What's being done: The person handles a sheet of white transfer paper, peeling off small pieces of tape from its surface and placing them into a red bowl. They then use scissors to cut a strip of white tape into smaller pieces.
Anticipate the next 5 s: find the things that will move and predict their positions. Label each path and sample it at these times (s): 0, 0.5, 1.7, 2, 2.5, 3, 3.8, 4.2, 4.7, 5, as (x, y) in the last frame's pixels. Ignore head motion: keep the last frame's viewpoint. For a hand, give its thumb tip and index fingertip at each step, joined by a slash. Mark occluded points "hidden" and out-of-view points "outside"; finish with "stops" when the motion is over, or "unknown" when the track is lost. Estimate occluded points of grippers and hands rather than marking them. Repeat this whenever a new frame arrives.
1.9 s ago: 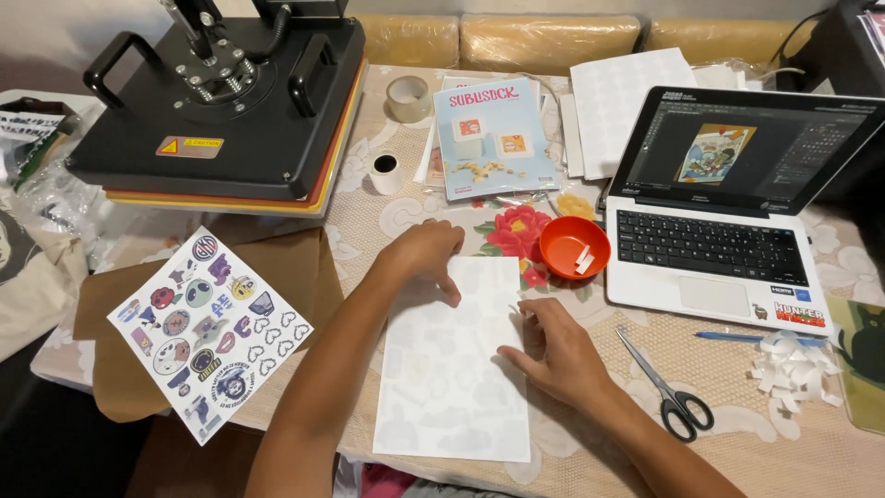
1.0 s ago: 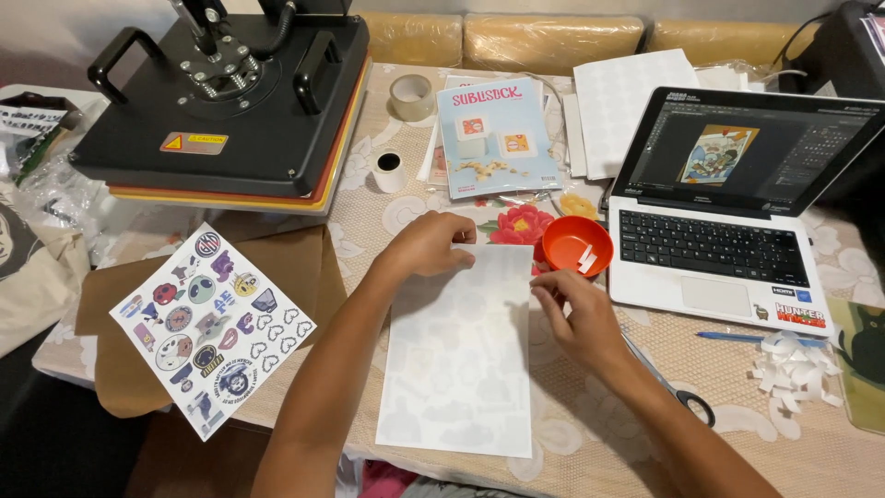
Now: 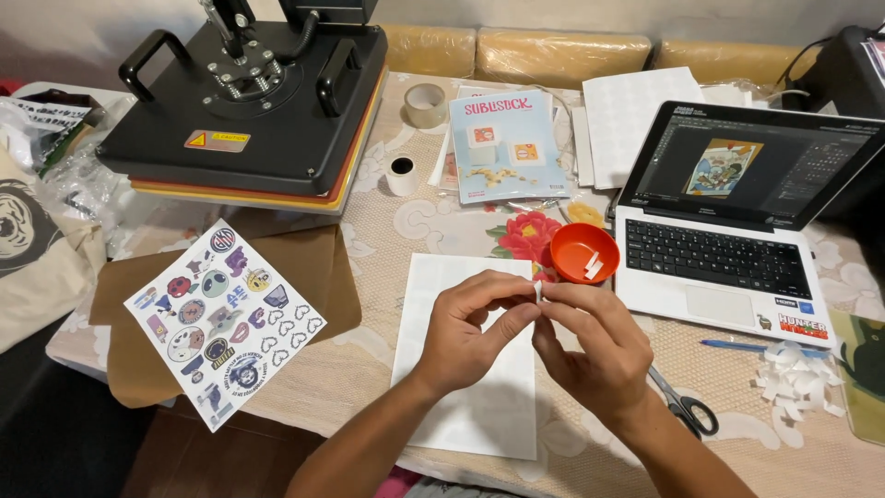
small piece of white tape: (538, 290) (537, 291) (545, 320) (545, 322) (541, 316) (544, 318) (556, 325) (559, 327) (554, 329) (550, 330)
left hand: (533, 310)/(537, 292) (528, 320)/(539, 290) (544, 327)/(532, 287) (545, 328)/(531, 289) (538, 322)/(519, 281) (544, 328)/(526, 286) (553, 334)/(526, 304) (556, 337)/(530, 310) (552, 332)/(517, 303) (547, 338)/(518, 299)
right hand: (542, 310)/(542, 304) (548, 323)/(539, 300) (556, 332)/(552, 315) (550, 335)/(551, 321) (559, 329)/(548, 311) (563, 337)/(552, 316) (563, 331)/(561, 320) (568, 332)/(563, 321) (562, 335)/(561, 322) (560, 346)/(556, 323)

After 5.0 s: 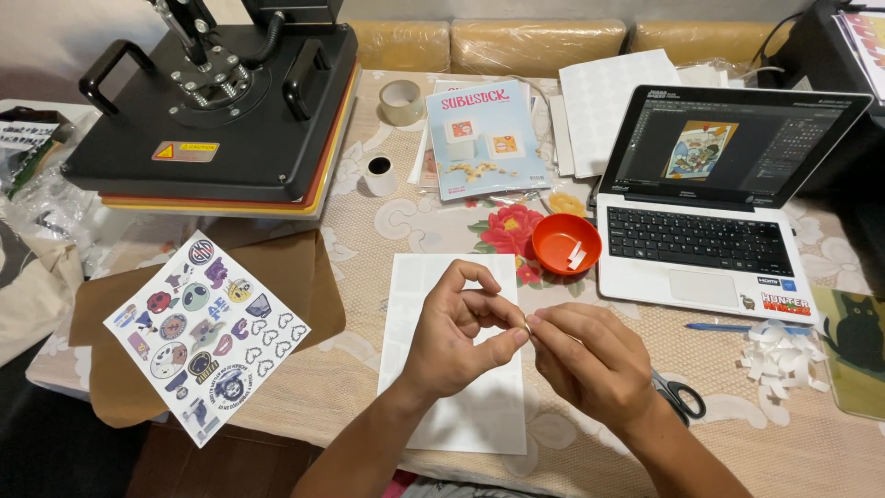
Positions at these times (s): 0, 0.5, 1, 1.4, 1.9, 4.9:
left hand: (525, 335)/(494, 296) (523, 327)/(490, 295) (523, 331)/(490, 299) (522, 327)/(498, 300) (523, 322)/(511, 299) (359, 46)/(353, 3)
right hand: (537, 342)/(531, 320) (536, 338)/(527, 319) (541, 325)/(533, 320) (620, 328)/(590, 325) (707, 343)/(676, 330) unknown

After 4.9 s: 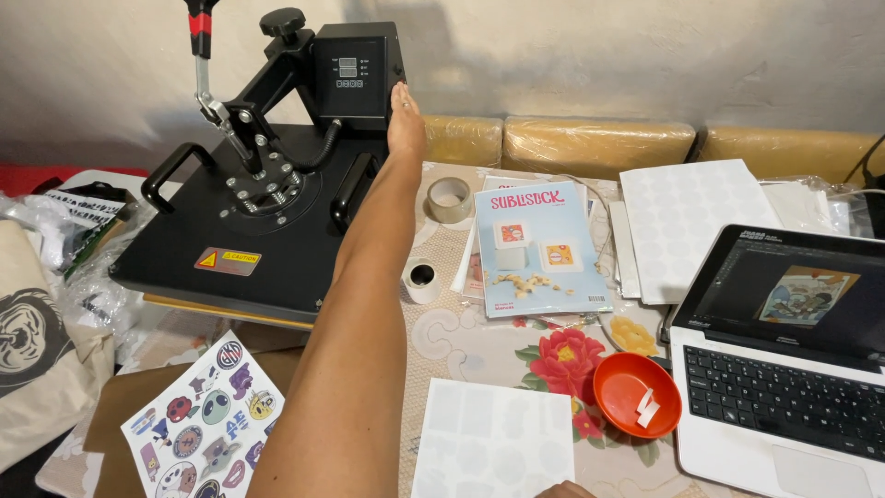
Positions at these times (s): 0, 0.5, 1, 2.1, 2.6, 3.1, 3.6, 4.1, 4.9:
white transfer paper sheet: (495, 454) (495, 454) (495, 454) (486, 473) (495, 476) (499, 479) stops
small piece of white tape: hidden hidden outside hidden hidden (558, 396) (550, 408) (548, 421) (534, 423)
left hand: (413, 146)/(411, 107) (416, 145)/(412, 107) (467, 184)/(443, 151) (483, 466)/(481, 403) (480, 464)/(480, 407) (488, 435)/(503, 417) (511, 444)/(498, 433) (522, 438)/(521, 420) (534, 435)/(538, 425)

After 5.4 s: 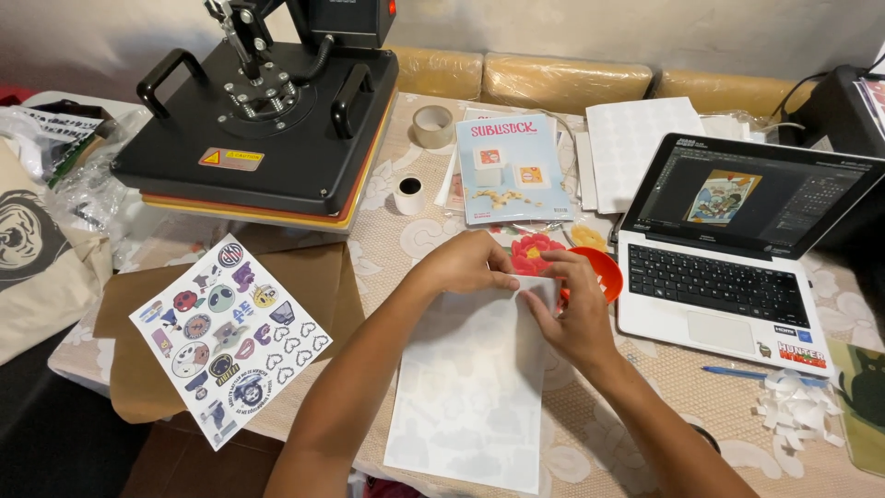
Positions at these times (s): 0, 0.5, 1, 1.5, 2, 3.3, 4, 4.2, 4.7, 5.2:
white transfer paper sheet: (469, 378) (460, 336) (456, 284) (461, 252) (493, 245) (480, 315) (505, 333) (490, 373) (476, 385) (478, 386)
left hand: (516, 288)/(514, 281) (494, 245)/(490, 239) (429, 183)/(423, 181) (411, 164)/(402, 166) (404, 171)/(392, 181) (362, 277)/(364, 281) (385, 292)/(383, 299) (389, 318)/(381, 329) (395, 328)/(390, 333) (407, 220)/(406, 207)
right hand: (525, 293)/(545, 271) (502, 358)/(503, 342) (552, 310)/(550, 296) (533, 322)/(534, 294) (579, 304)/(591, 276) (593, 329)/(586, 310) (608, 353)/(608, 333) (583, 389)/(579, 371) (610, 316)/(609, 302) (571, 303)/(569, 295)

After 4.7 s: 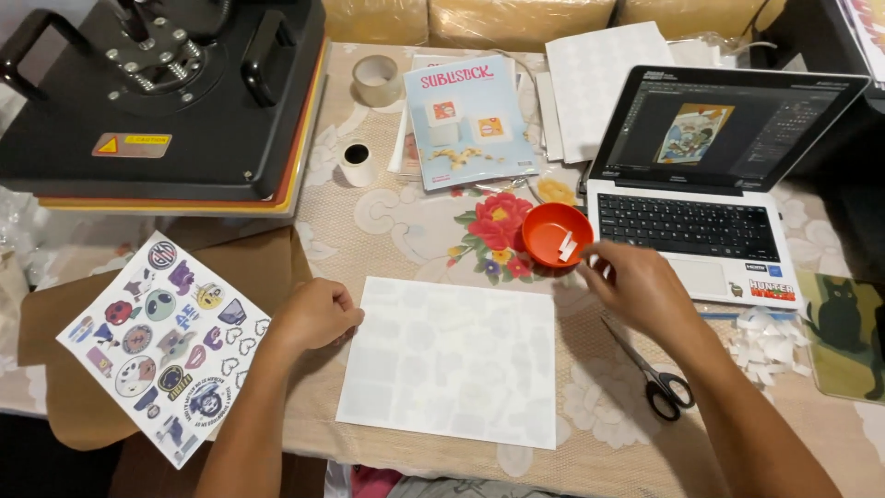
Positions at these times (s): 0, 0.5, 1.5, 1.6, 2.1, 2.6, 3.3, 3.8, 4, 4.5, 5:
roll of white tape: (358, 163) (356, 160) (528, 347) (525, 347) (487, 341) (466, 345) (474, 294) (453, 289) (459, 291) (449, 287) (443, 289)
black-handled scissors: (653, 375) (653, 375) (653, 375) (653, 375) (653, 375) (653, 375) (653, 375) (648, 370) (648, 375) (660, 389) (675, 396)
left hand: (355, 315)/(351, 321) (356, 192)/(353, 179) (495, 332)/(506, 336) (494, 340)/(508, 330) (501, 375)/(487, 318) (485, 355)/(488, 339) (514, 314)/(498, 269) (524, 292)/(541, 276) (523, 286)/(542, 266) (520, 272)/(537, 251) (516, 267)/(533, 244)
right hand: (581, 276)/(579, 260) (539, 265)/(537, 257) (526, 363)/(528, 323) (525, 366)/(538, 331) (553, 321)/(572, 317) (584, 281)/(594, 281) (563, 328)/(572, 327) (645, 391)/(653, 355) (664, 407)/(662, 379) (676, 421)/(685, 372) (684, 428)/(696, 389)

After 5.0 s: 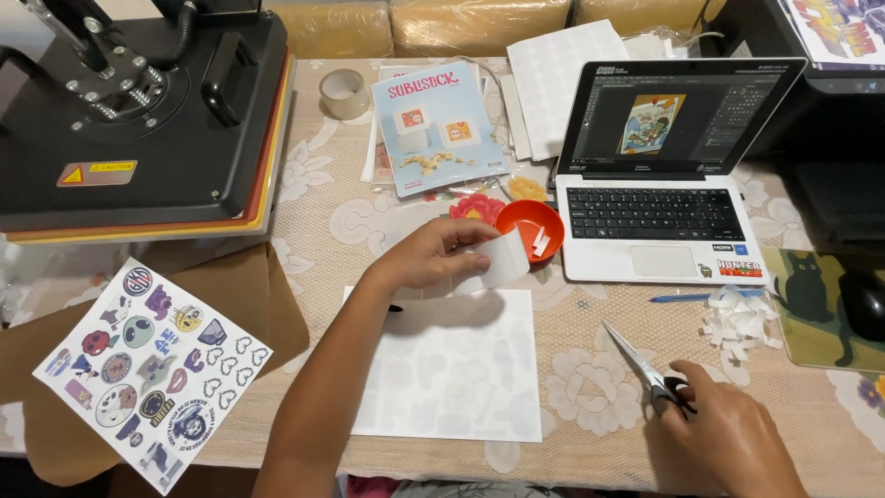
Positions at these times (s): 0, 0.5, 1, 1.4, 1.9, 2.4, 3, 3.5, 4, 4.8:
black-handled scissors: (654, 378) (555, 358) (530, 328) (531, 329) (531, 328) (530, 325) (528, 320) (531, 318) (539, 304) (523, 369)
left hand: (488, 263)/(503, 240) (483, 264)/(495, 243) (490, 272)/(501, 251) (496, 279)/(504, 254) (497, 277)/(502, 251) (498, 277)/(503, 254) (499, 282)/(504, 257) (501, 294)/(507, 268) (503, 287)/(508, 260) (481, 260)/(484, 250)
right hand: (666, 408)/(675, 370) (545, 385)/(545, 363) (525, 353)/(522, 339) (526, 350)/(521, 337) (526, 349)/(524, 337) (526, 345)/(524, 339) (523, 342)/(521, 336) (522, 338)/(522, 334) (513, 323)/(532, 290) (512, 392)/(517, 374)

